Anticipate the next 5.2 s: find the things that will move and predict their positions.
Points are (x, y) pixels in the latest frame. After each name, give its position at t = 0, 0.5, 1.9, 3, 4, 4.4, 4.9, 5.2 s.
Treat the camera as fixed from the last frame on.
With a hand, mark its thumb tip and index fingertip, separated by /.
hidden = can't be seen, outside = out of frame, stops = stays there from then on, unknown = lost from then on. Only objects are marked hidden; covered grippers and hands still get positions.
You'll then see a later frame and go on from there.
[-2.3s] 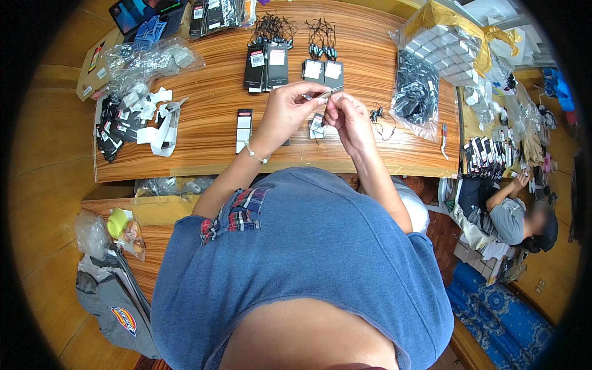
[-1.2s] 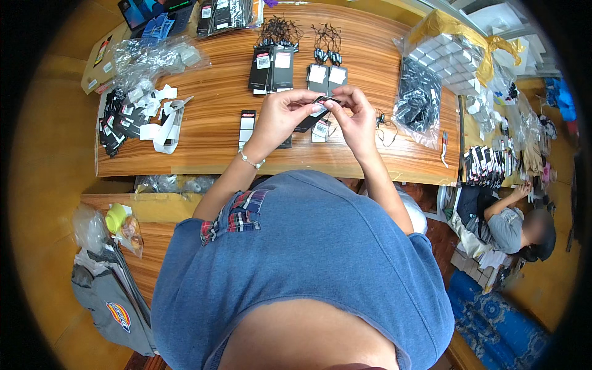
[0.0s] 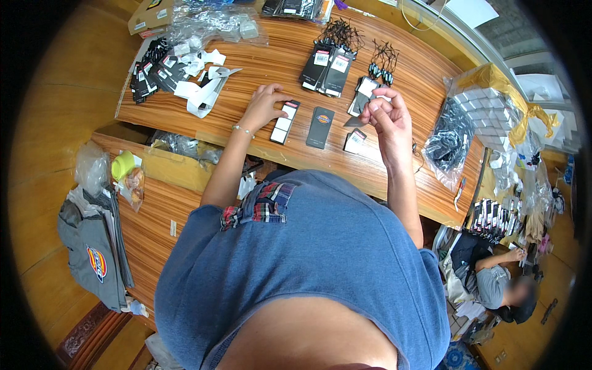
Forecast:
black hang tag with barcode label and cord: (356, 118) hidden (346, 139) (340, 137) (343, 140) (355, 128) (355, 118) (343, 114)
left hand: (285, 116)/(291, 96) (288, 105)/(284, 96) (343, 110)/(349, 99) (333, 103)/(338, 99) (341, 112)/(348, 111) (370, 140)/(367, 96) (350, 107)/(349, 105) (350, 110)/(344, 100)
right hand: (372, 103)/(373, 92) (344, 110)/(346, 99) (358, 107)/(368, 109) (418, 89)/(412, 89) (411, 94)/(406, 89) (404, 91)/(397, 87) (436, 95)/(430, 90) (439, 96)/(433, 92)

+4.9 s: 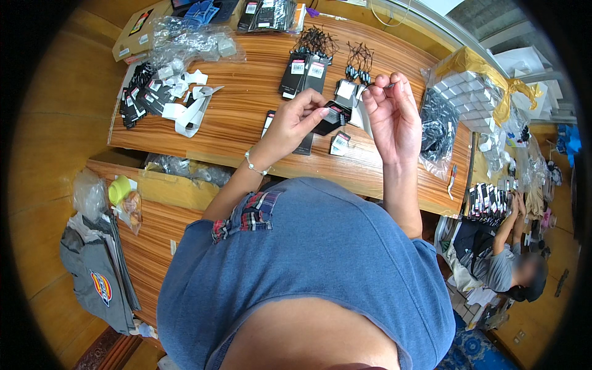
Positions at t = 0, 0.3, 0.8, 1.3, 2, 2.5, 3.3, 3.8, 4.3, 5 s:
black hang tag with barcode label and cord: (330, 119) (318, 117) (326, 133) (321, 127) (323, 146) (329, 135) (308, 144) (329, 129) (341, 118) (349, 96)
left hand: (325, 110)/(324, 108) (325, 113)/(318, 104) (323, 112)/(320, 99) (326, 115)/(328, 101) (323, 112)/(326, 100) (324, 115)/(327, 104) (329, 122)/(333, 111) (344, 136)/(339, 114) (345, 104)/(348, 99) (345, 98)/(343, 82)
right hand: (404, 84)/(398, 80) (408, 85)/(401, 81) (350, 104)/(348, 91) (341, 111)/(345, 103) (343, 111)/(352, 101) (340, 113)/(350, 103) (338, 119)/(335, 109) (368, 105)/(357, 108) (411, 68)/(400, 73) (373, 35)/(367, 42)

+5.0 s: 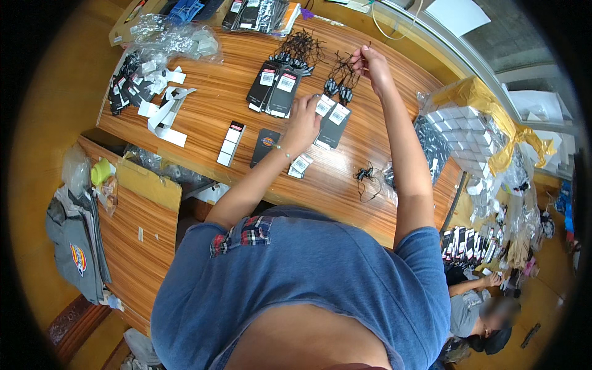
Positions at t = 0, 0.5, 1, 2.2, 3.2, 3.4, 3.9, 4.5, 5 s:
black logo hang tag: (265, 149) (265, 149) (265, 149) (265, 149) (265, 149) (265, 149) (265, 149) (264, 151) (273, 164)
small white barcode tag: (301, 166) (301, 166) (301, 166) (301, 166) (301, 166) (301, 166) (302, 164) (308, 162) (279, 161)
left hand: (318, 115)/(318, 97) (319, 135)/(327, 117) (320, 141)/(324, 119) (203, 138)/(209, 127) (234, 133)/(229, 131) (240, 139)/(237, 129) (265, 152)/(263, 126) (267, 155)/(268, 129) (272, 149)/(280, 136)
right hand: (365, 47)/(356, 54) (353, 42)/(345, 49) (354, 42)/(345, 49) (366, 73)/(363, 69) (332, 154)/(327, 149) (325, 157)/(319, 153) (304, 162)/(313, 155) (309, 163)/(316, 158) (285, 159)/(291, 148)

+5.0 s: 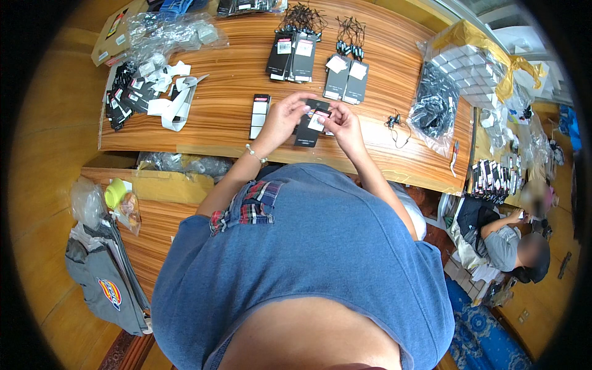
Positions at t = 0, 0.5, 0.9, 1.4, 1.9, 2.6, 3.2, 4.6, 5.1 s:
black logo hang tag: (312, 124) (321, 126) (327, 135) (332, 137) (327, 138) (361, 146) (355, 153) (328, 153) (324, 152)
small white barcode tag: (318, 120) (324, 119) (328, 125) (333, 127) (327, 129) (365, 139) (361, 149) (334, 146) (330, 145)
black cord with plastic seal: hidden hidden (392, 121) (391, 120) (391, 117) (398, 124) (370, 125) (332, 115) (346, 109)
left hand: (308, 109)/(312, 97) (319, 116)/(322, 97) (323, 125)/(326, 110) (328, 127)/(330, 111) (324, 128)/(326, 113) (359, 135)/(365, 125) (358, 145)/(363, 138) (331, 142)/(336, 133) (329, 142)/(334, 131)
right hand: (321, 119)/(324, 107) (327, 116)/(331, 115) (389, 129)/(392, 129) (391, 124)/(394, 124) (388, 122)/(392, 122) (409, 124)/(409, 118) (400, 109)/(397, 100) (350, 103)/(340, 103) (369, 90)/(363, 90)

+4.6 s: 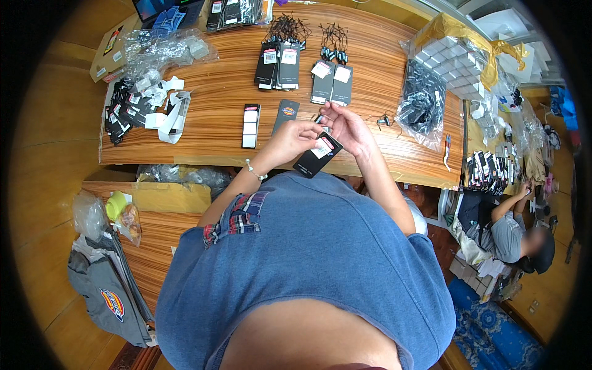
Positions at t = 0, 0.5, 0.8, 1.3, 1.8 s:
black logo hang tag: (317, 154) (313, 153) (311, 136) (305, 114) (303, 106)
small white barcode tag: (322, 147) (318, 146) (313, 126) (305, 102) (304, 100)
black cord with plastic seal: (319, 118) (332, 112) (348, 110) (333, 106) hidden
left hand: (319, 144)/(324, 135) (317, 143)/(321, 133) (309, 126)/(311, 114) (302, 103)/(301, 85) (302, 103)/(300, 83)
right hand: (335, 105)/(326, 106) (353, 91)/(348, 91) (370, 80)/(363, 78) (321, 105)/(316, 108) (318, 100)/(317, 105)

